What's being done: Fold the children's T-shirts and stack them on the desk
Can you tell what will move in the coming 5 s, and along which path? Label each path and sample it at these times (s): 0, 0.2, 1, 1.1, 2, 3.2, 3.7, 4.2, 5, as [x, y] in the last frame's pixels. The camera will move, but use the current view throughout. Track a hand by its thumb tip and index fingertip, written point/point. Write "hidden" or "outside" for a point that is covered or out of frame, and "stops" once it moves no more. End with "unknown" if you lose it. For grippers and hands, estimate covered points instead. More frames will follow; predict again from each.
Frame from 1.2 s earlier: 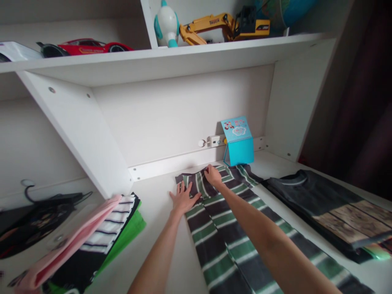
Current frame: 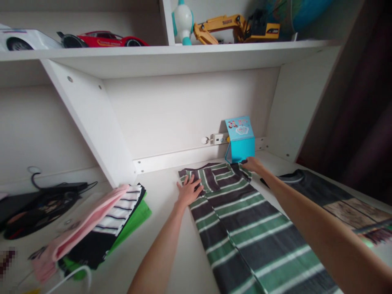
green and dark grey striped T-shirt: [240, 222] [235, 228] [236, 237] [238, 238] [235, 227] [252, 257] [222, 214] [220, 214] [237, 214]
left hand: [203, 186]/[201, 180] [201, 186]/[201, 179] [195, 178]/[190, 171] [197, 180]/[195, 175] [220, 184]/[212, 175] outside [192, 187]/[189, 187] [188, 186]/[187, 184] [231, 213]/[228, 205]
right hand: [241, 165]/[243, 164] [221, 165]/[218, 161] [296, 268]/[281, 256] [295, 264]/[278, 255] [230, 213]/[226, 196] [320, 286]/[305, 290] [220, 179]/[221, 181] [224, 183]/[223, 177] [247, 194]/[237, 191]

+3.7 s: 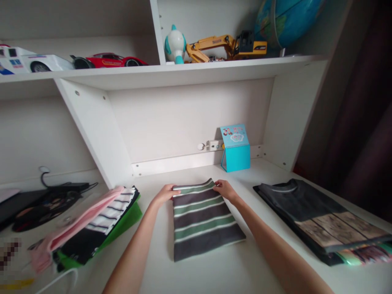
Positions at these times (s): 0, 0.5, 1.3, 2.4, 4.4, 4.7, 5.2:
green and dark grey striped T-shirt: [203, 219] [203, 218] [214, 220] [218, 236] hidden [326, 219] [326, 219]
pink T-shirt with black lettering: [77, 223] [77, 223] [77, 223] [77, 223] [77, 223] [71, 228] [119, 176]
left hand: [183, 191]/[181, 192] [180, 190]/[179, 188] [214, 218]/[213, 210] [184, 244]/[194, 229] [166, 197]/[168, 193] [117, 190]/[111, 197] [176, 189]/[180, 191]
right hand: [212, 185]/[213, 186] [215, 188]/[215, 183] [234, 201]/[225, 197] [231, 207]/[231, 203] unknown

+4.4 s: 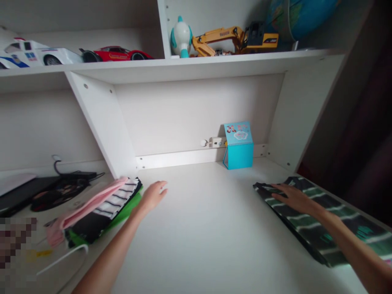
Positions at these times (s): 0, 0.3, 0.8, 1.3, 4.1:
pink T-shirt with black lettering: [88, 207] [79, 212] [122, 167] [210, 205] hidden
left hand: [167, 190]/[169, 186] [121, 180]/[116, 187] [175, 182]/[179, 184] [200, 217]/[208, 209] unknown

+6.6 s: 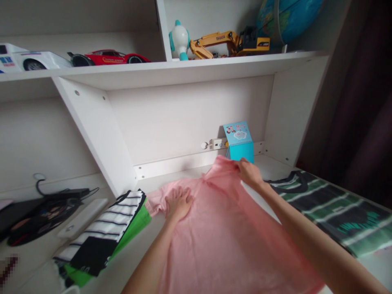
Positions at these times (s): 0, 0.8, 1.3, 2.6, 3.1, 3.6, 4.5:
pink T-shirt with black lettering: [227, 233] [219, 230] [219, 231] [229, 228] [232, 228] [241, 227] [235, 236]
right hand: [238, 173]/[233, 172] [220, 192]/[219, 181] [217, 196]/[219, 185] outside/[179, 293] outside [246, 293]/outside unknown

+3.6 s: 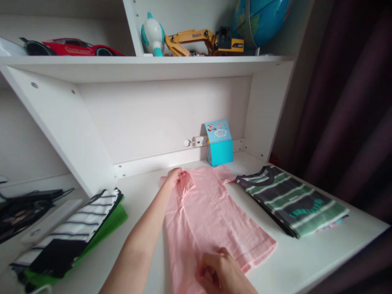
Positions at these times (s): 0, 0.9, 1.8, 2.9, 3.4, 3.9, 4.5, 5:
pink T-shirt with black lettering: [211, 220] [209, 229] [201, 239] [198, 234] [194, 235] [193, 237] [194, 239] [190, 242]
left hand: [183, 168]/[183, 169] [183, 194]/[184, 186] [168, 184]/[164, 177] [168, 190]/[168, 180] [166, 190]/[162, 181] [182, 197]/[177, 185] [182, 197]/[176, 184] [184, 201]/[184, 190]

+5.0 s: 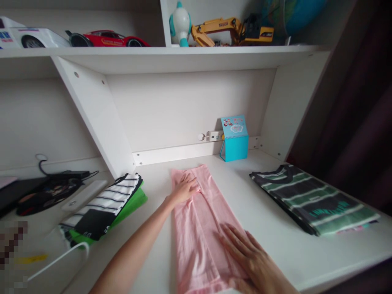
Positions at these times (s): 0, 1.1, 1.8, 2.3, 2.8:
pink T-shirt with black lettering: [205, 225] [211, 233] [206, 210] [205, 168] [203, 196]
left hand: [199, 189]/[199, 179] [186, 282]/[193, 280] [179, 190]/[181, 187] [172, 166]/[176, 160] [218, 230]/[222, 216]
right hand: [231, 283]/[220, 236] [263, 256]/[244, 257] [217, 182]/[217, 181] [229, 162]/[230, 160] [224, 195]/[218, 191]

